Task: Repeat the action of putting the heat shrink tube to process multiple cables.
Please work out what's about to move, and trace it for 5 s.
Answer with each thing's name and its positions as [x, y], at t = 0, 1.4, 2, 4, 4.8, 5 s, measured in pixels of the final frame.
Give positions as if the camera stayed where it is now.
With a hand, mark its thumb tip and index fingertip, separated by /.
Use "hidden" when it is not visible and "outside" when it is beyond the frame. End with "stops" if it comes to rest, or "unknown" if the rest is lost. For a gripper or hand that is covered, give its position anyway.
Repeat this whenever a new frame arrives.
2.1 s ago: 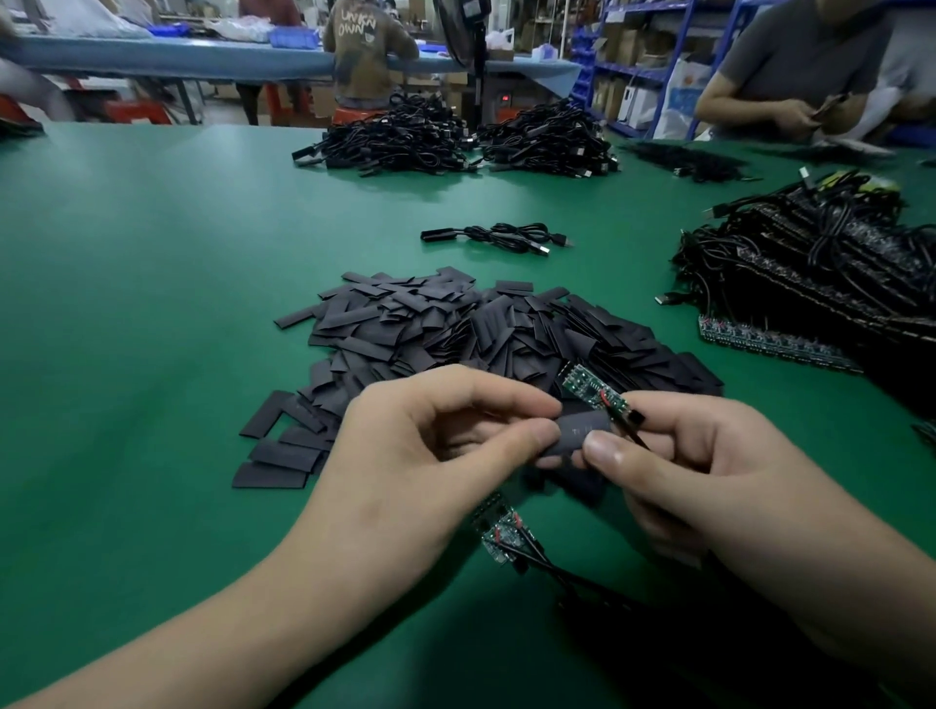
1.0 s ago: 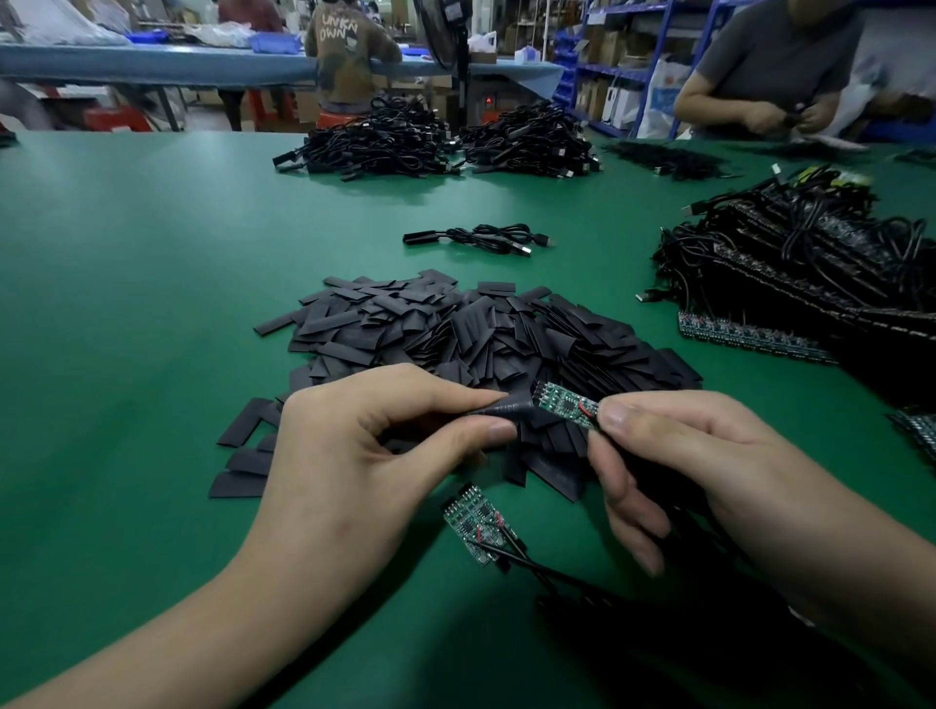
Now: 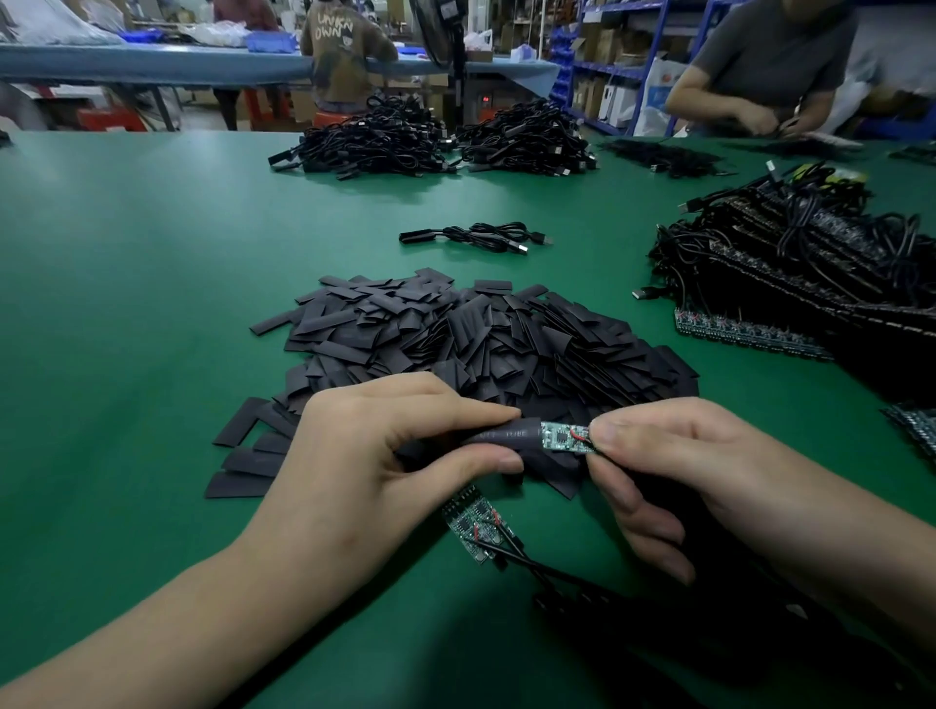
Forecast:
black USB cable with circuit board: [651, 485] [622, 501] [617, 515] [562, 448] [503, 221] [482, 241]
black heat shrink tube: [507, 436] [515, 447] [512, 444] [495, 380] [437, 214] [412, 233]
left hand: [519, 457]/[520, 415] [535, 462]/[534, 423] [530, 457]/[535, 421] [510, 436]/[486, 323] [509, 418]/[474, 426] [529, 558]/[468, 451]
right hand: [581, 433]/[631, 511] [578, 440]/[582, 485] [559, 470]/[555, 444] [550, 469]/[552, 459] [513, 228]/[507, 216] [464, 211]/[465, 191]

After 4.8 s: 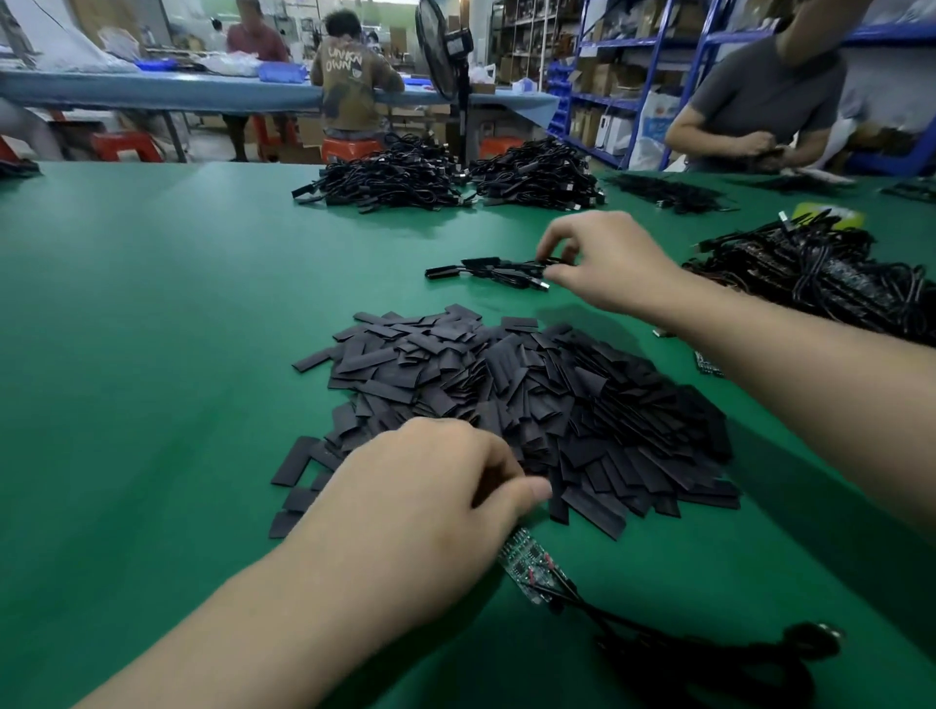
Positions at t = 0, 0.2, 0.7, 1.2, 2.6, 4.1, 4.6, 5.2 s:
black USB cable with circuit board: [538, 268] [517, 284] stops
black heat shrink tube: [480, 263] [452, 276] stops
black USB cable with circuit board: [643, 636] [643, 636] [669, 596] [650, 618] [829, 497] [612, 510] [664, 480] [674, 533]
black USB cable with circuit board: [629, 652] [629, 652] [654, 627] [603, 647] [604, 671] stops
black heat shrink tube: hidden hidden hidden hidden hidden [436, 429] [571, 481] [551, 462]
left hand: [571, 469]/[527, 471] [597, 606]/[520, 495] [607, 502]/[586, 469] [596, 482]/[584, 470] [486, 335]/[494, 435] [432, 423]/[449, 413] [603, 518]/[594, 456] [553, 477]/[547, 450]
right hand: [544, 271]/[537, 260] [496, 254]/[495, 234] [590, 481]/[592, 511] [574, 474]/[589, 492] [701, 349]/[720, 382] [594, 482]/[579, 486] [591, 471]/[598, 508] [614, 458]/[620, 498]

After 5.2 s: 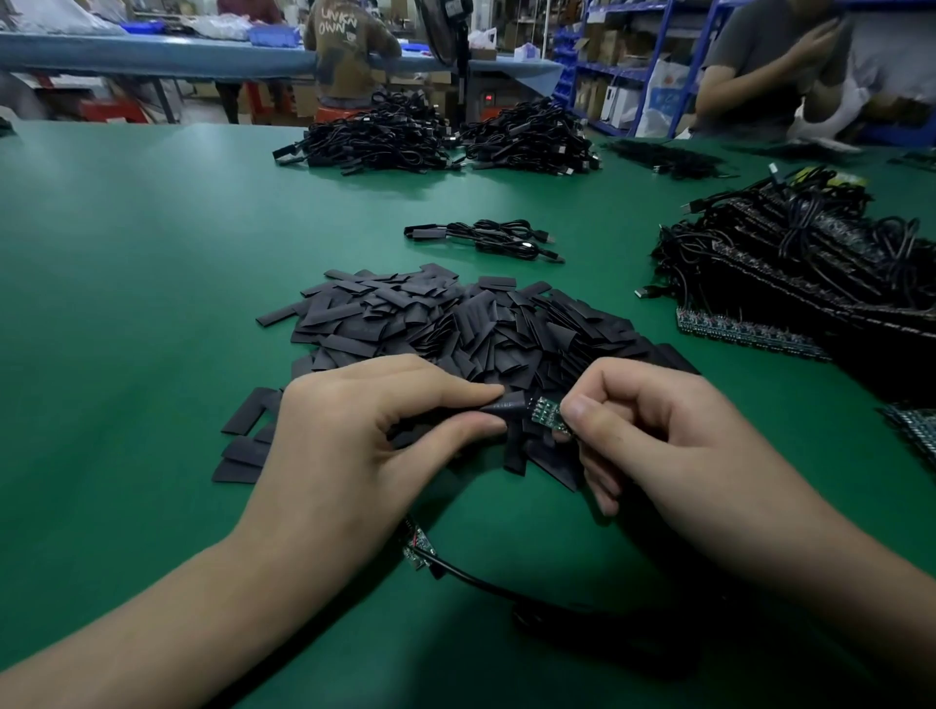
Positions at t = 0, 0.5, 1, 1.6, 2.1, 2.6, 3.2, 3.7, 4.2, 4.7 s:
black USB cable with circuit board: [622, 475] [629, 497] [599, 478] [616, 451] [615, 447] [613, 448] [582, 447] [564, 448] [605, 329] [490, 247]
black heat shrink tube: [500, 405] [503, 417] [505, 430] [506, 426] [510, 431] [518, 421] [507, 388] [497, 382] [515, 249] hidden
right hand: [566, 401]/[572, 442] [549, 413]/[567, 459] [541, 414]/[562, 423] [555, 439]/[551, 437] [550, 440]/[546, 437] [540, 445]/[547, 435] [534, 442]/[545, 440] [532, 459]/[526, 428] [574, 329]/[570, 305] [452, 187]/[460, 165]

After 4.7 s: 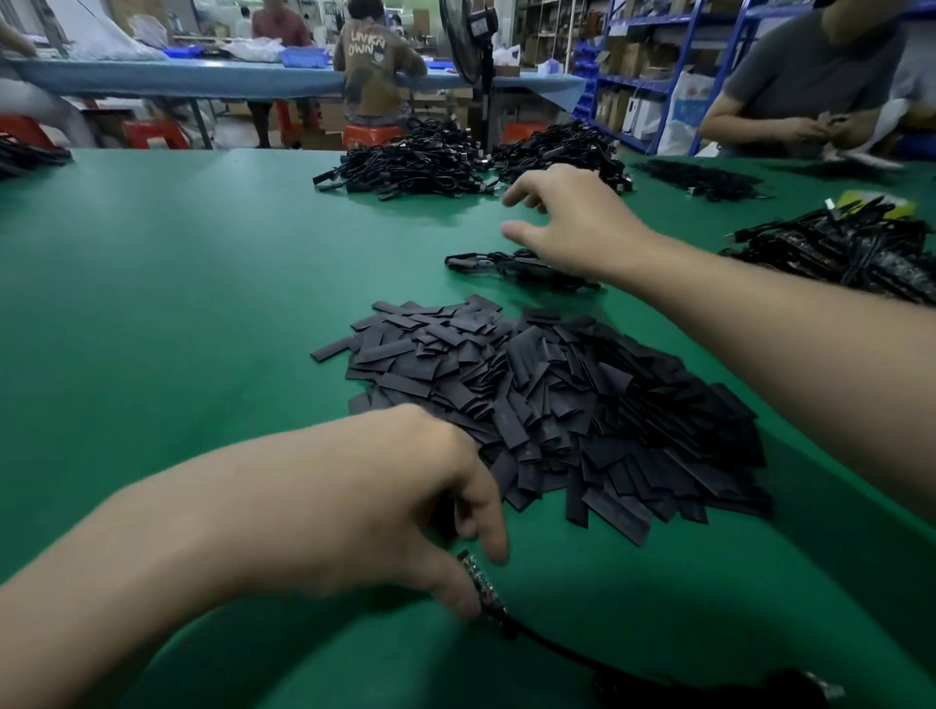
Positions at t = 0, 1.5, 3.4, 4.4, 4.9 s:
black USB cable with circuit board: [614, 677] [682, 495] [676, 530] [662, 515] [665, 509]
black heat shrink tube: hidden [562, 464] [581, 517] [571, 489] [561, 482]
left hand: [489, 621]/[527, 540] [576, 487]/[563, 447] [602, 525]/[588, 487] [596, 505]/[589, 472] [592, 501]/[593, 464]
right hand: [502, 226]/[509, 203] [639, 473]/[647, 489] [608, 530]/[615, 529] [620, 505]/[625, 502] [630, 495]/[617, 488]

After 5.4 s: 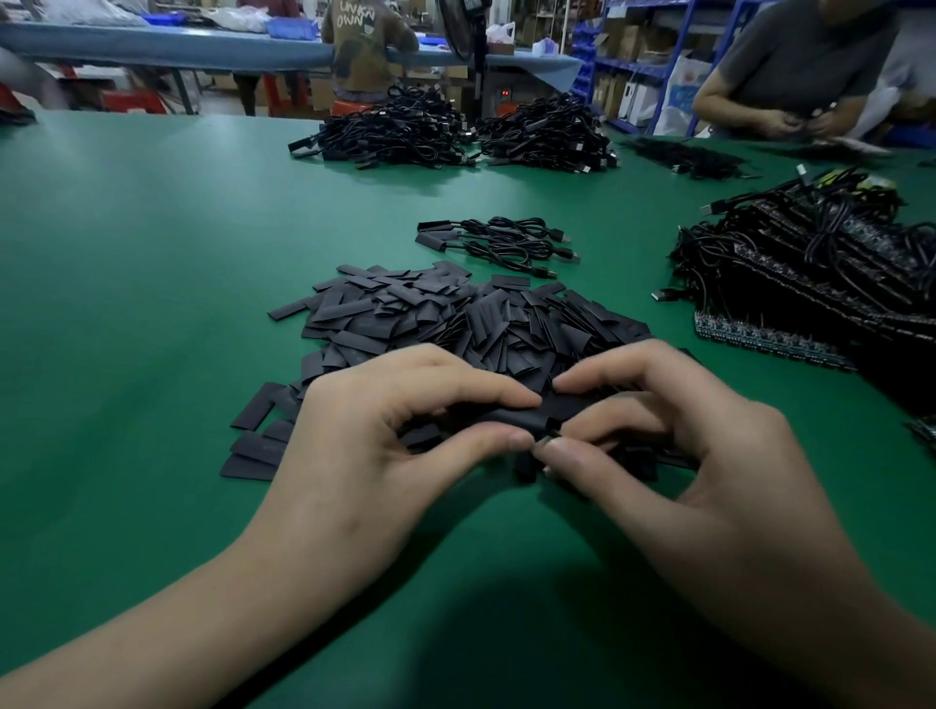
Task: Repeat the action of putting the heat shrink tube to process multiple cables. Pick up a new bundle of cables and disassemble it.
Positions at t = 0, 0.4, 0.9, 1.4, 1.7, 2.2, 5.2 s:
black USB cable with circuit board: [607, 460] [595, 460] [595, 473] [582, 463] [540, 439] [512, 207] hidden
black heat shrink tube: [515, 421] [517, 392] [516, 379] [520, 384] [447, 328] [424, 168] hidden
left hand: [522, 431]/[532, 397] [530, 420]/[518, 337] [547, 431]/[529, 330] [518, 443]/[521, 337] [486, 380]/[452, 287] [514, 417]/[511, 337] unknown
right hand: [544, 447]/[562, 409] [539, 437]/[552, 446] [532, 453]/[534, 446] [546, 452]/[544, 436] [538, 461]/[541, 435] [505, 195]/[500, 185] [675, 316]/[659, 321]

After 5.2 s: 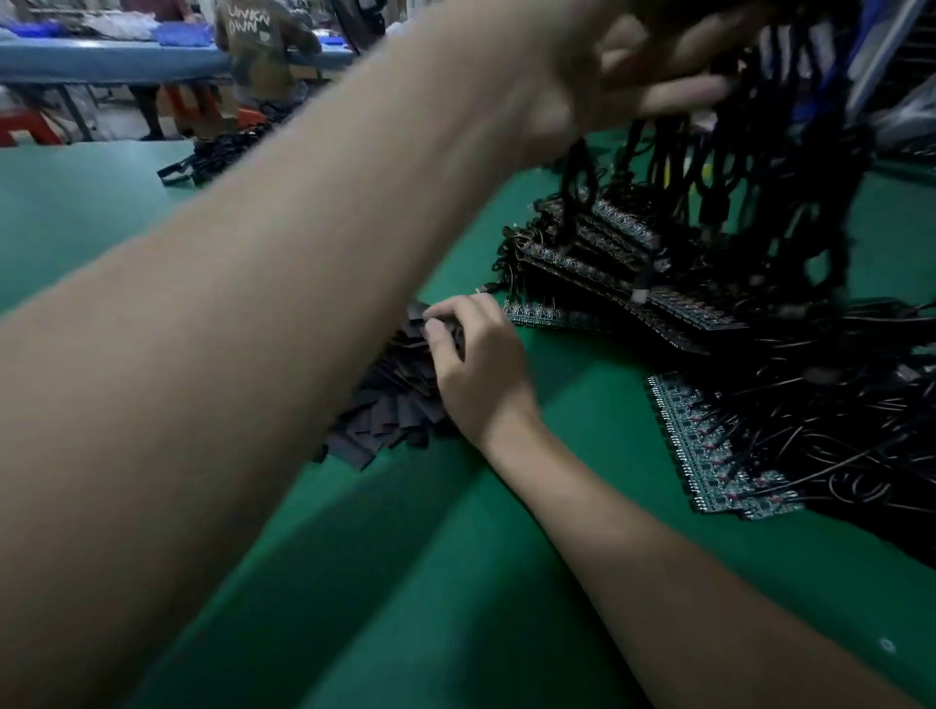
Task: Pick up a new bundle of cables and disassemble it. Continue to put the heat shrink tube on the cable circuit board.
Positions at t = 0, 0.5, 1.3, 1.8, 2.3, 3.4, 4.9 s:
circuit board strip with bundle of black cables: hidden hidden [258, 534] [198, 531] [208, 529] [188, 564] [188, 564]
black USB cable with circuit board: hidden hidden hidden hidden hidden [205, 425] [297, 437]

